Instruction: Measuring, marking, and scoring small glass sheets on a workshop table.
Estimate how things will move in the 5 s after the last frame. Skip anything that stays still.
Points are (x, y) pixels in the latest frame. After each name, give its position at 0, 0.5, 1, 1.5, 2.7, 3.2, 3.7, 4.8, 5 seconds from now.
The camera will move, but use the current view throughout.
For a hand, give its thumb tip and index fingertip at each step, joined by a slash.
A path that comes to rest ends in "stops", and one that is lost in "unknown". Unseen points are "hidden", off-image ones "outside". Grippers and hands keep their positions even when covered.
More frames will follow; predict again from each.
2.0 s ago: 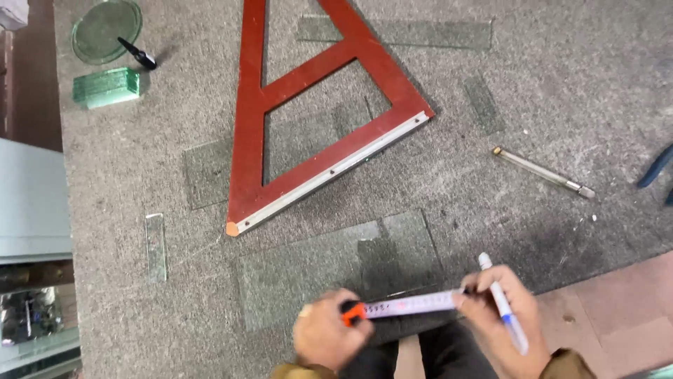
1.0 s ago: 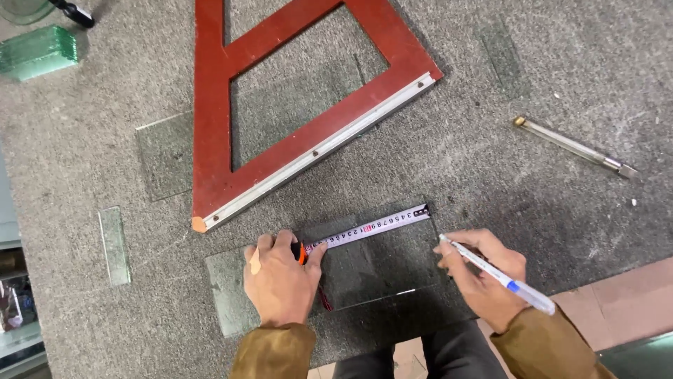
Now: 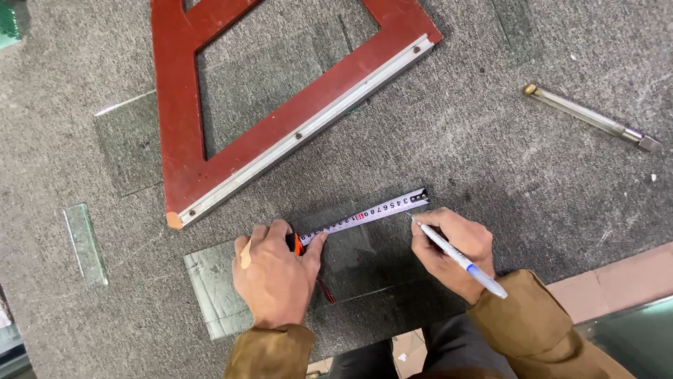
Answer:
black and orange tape measure: (294, 243) (295, 244) (307, 272) (309, 300) (312, 298) (311, 298) hidden (511, 183) (559, 160)
white and blue marker pen: (460, 259) (461, 259) (541, 344) (508, 350) (486, 337) (544, 377) (623, 66) (613, 46) (613, 46)
large red triangular square: (237, 16) (237, 16) (237, 16) (237, 16) (237, 16) (237, 16) (237, 16) (228, 69) (246, 158)
brass-capped glass cutter: (591, 117) (591, 117) (591, 117) (591, 117) (591, 117) (591, 117) (591, 117) (511, 201) (574, 178)
left hand: (325, 236)/(286, 235) (325, 237)/(287, 236) (341, 264)/(306, 267) (341, 294)/(307, 297) (343, 293)/(307, 298) (340, 294)/(311, 300) (524, 220)/(465, 196) (312, 243)/(268, 198) (300, 322)/(268, 283)
right hand: (421, 224)/(416, 221) (422, 227)/(417, 224) (475, 293)/(478, 285) (450, 300)/(453, 297) (436, 291)/(435, 291) (479, 317)/(481, 304) (605, 95)/(632, 118) (495, 213)/(520, 154) (545, 183)/(607, 134)

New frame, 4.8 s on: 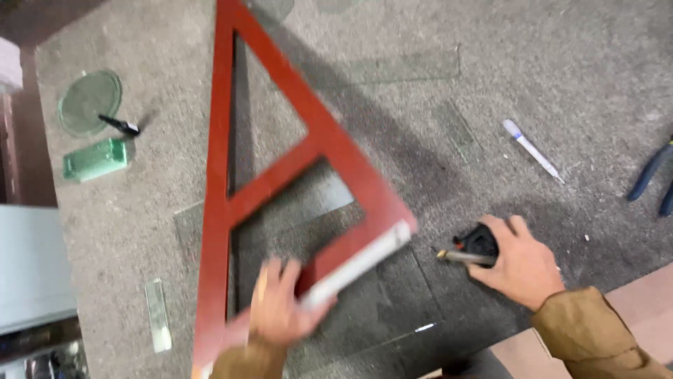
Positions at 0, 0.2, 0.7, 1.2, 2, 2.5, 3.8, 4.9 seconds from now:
black and orange tape measure: (478, 244) (509, 229) stops
large red triangular square: (273, 181) (282, 235) (296, 251) (295, 245) (298, 246) (296, 245) (285, 244) (285, 244)
brass-capped glass cutter: (478, 259) (516, 239) (447, 331) (446, 320) (445, 322) (460, 326) (427, 289) (476, 364)
left hand: (332, 298)/(299, 265) (324, 370)/(298, 334) (340, 375)/(311, 337) (336, 368)/(309, 335) (340, 366)/(310, 339) (366, 365)/(329, 308) (388, 357)/(347, 295) (387, 349)/(347, 292)
right hand: (470, 268)/(482, 222) (500, 244)/(536, 207) (424, 344)/(427, 352) (421, 332)/(422, 338) (419, 332)/(420, 334) (440, 333)/(432, 336) (403, 275)/(415, 287) (449, 345)/(468, 355)

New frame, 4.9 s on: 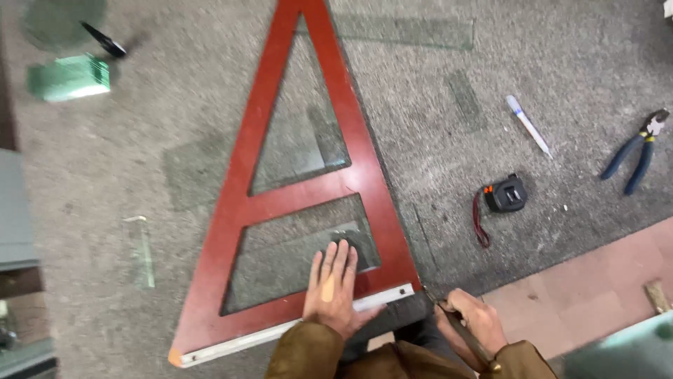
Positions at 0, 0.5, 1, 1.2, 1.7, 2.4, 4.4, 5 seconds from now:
black and orange tape measure: (506, 195) (506, 195) (506, 195) (506, 195) (506, 195) (506, 195) (506, 195) (513, 224)
white and blue marker pen: (529, 125) (529, 125) (529, 125) (529, 125) (529, 125) (529, 125) (525, 123) (614, 129)
large red triangular square: (301, 196) (284, 163) (270, 135) (268, 99) stops
brass-capped glass cutter: (463, 332) (453, 270) (443, 212) (440, 189) (432, 185) stops
rectangular glass sheet: (331, 263) (331, 263) (331, 263) (331, 263) (331, 263) (338, 277) (330, 271) (330, 271)

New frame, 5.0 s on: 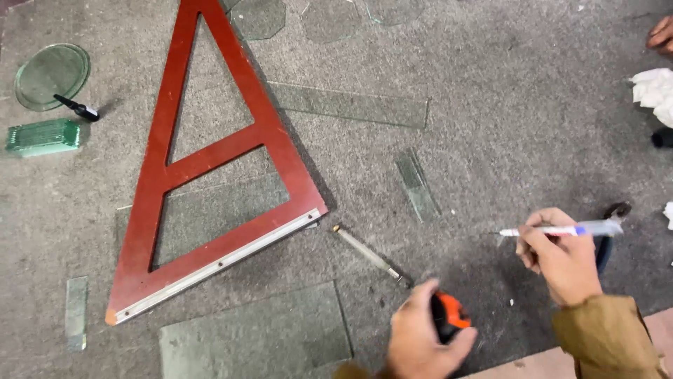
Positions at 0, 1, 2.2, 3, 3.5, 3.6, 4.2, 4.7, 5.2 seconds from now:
black and orange tape measure: (448, 316) (239, 351) (249, 326) (249, 328) (250, 344) (252, 359) (256, 375) stops
white and blue marker pen: (557, 231) (365, 334) (354, 352) (353, 352) outside outside outside outside outside
left hand: (465, 329)/(444, 285) (273, 343)/(253, 348) (271, 327)/(250, 321) (271, 327)/(250, 321) (278, 335)/(255, 346) (280, 352)/(258, 359) (283, 366)/(256, 373) stops
right hand: (522, 227)/(522, 242) (345, 327)/(349, 315) (339, 323)/(336, 324) (339, 322)/(335, 324) (368, 374)/(369, 367) outside outside/(346, 377) (347, 374)/(348, 375) (349, 374)/(347, 374)

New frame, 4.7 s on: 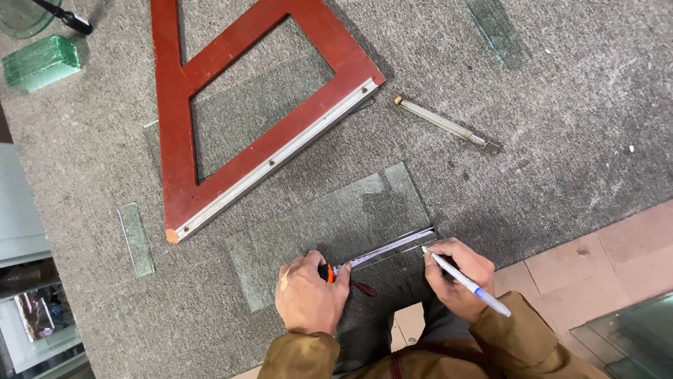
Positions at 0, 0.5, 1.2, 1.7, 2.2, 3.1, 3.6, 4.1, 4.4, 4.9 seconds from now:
black and orange tape measure: (327, 273) (327, 272) (391, 262) (514, 185) (534, 175) stops
white and blue marker pen: (467, 282) (467, 282) (576, 126) (549, 70) stops
large red triangular square: (233, 42) (233, 42) (233, 42) (233, 42) (233, 42) (271, 170) (273, 175) (273, 164) stops
brass-capped glass cutter: (447, 124) (447, 124) (447, 124) (443, 112) (463, 118) (447, 248) (440, 258) (437, 252) (440, 250) (443, 250)
left hand: (350, 267)/(323, 275) (350, 266)/(324, 279) (417, 251)/(390, 265) (511, 160)/(470, 138) (310, 156)/(267, 132) (329, 303)/(298, 271) (325, 308)/(298, 273) (306, 303)/(294, 263) (325, 294)/(296, 265) (326, 295)/(298, 259)
right hand: (429, 255)/(431, 255) (430, 256)/(429, 255) (547, 160)/(571, 186) (468, 125)/(473, 103) (465, 148)/(468, 123) (423, 257)/(425, 259) (417, 260)/(420, 269) (414, 257)/(415, 267) stops

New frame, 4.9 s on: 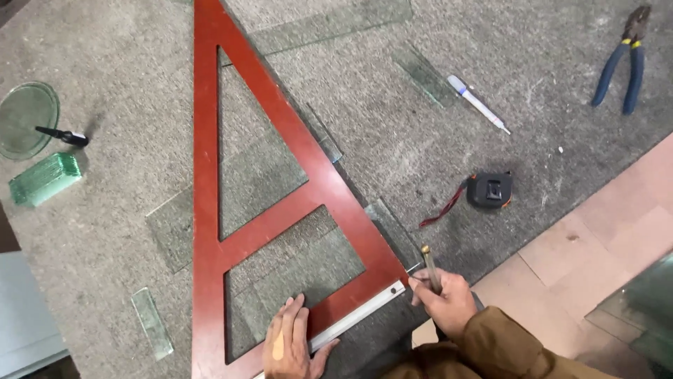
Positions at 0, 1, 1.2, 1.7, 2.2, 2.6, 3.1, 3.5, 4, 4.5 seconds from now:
large red triangular square: (269, 224) (269, 234) (264, 233) (268, 232) (269, 231) (261, 237) stops
brass-capped glass cutter: (432, 272) (433, 276) (430, 279) (433, 274) (434, 270) (488, 246) (448, 229) (410, 233) (406, 237) (403, 240)
left hand: (338, 338)/(306, 310) (349, 323)/(302, 274) (360, 340)/(319, 297) (353, 333)/(318, 312) (357, 334)/(318, 304) (404, 314)/(356, 254) (404, 302)/(361, 248) stops
right hand: (412, 283)/(413, 290) (413, 284)/(414, 291) (412, 285)/(411, 292) (413, 284)/(413, 290) (413, 283)/(415, 288) (465, 233)/(446, 244) (419, 224)/(422, 230) (386, 228)/(380, 218) (379, 228)/(386, 233) (380, 229)/(395, 234)

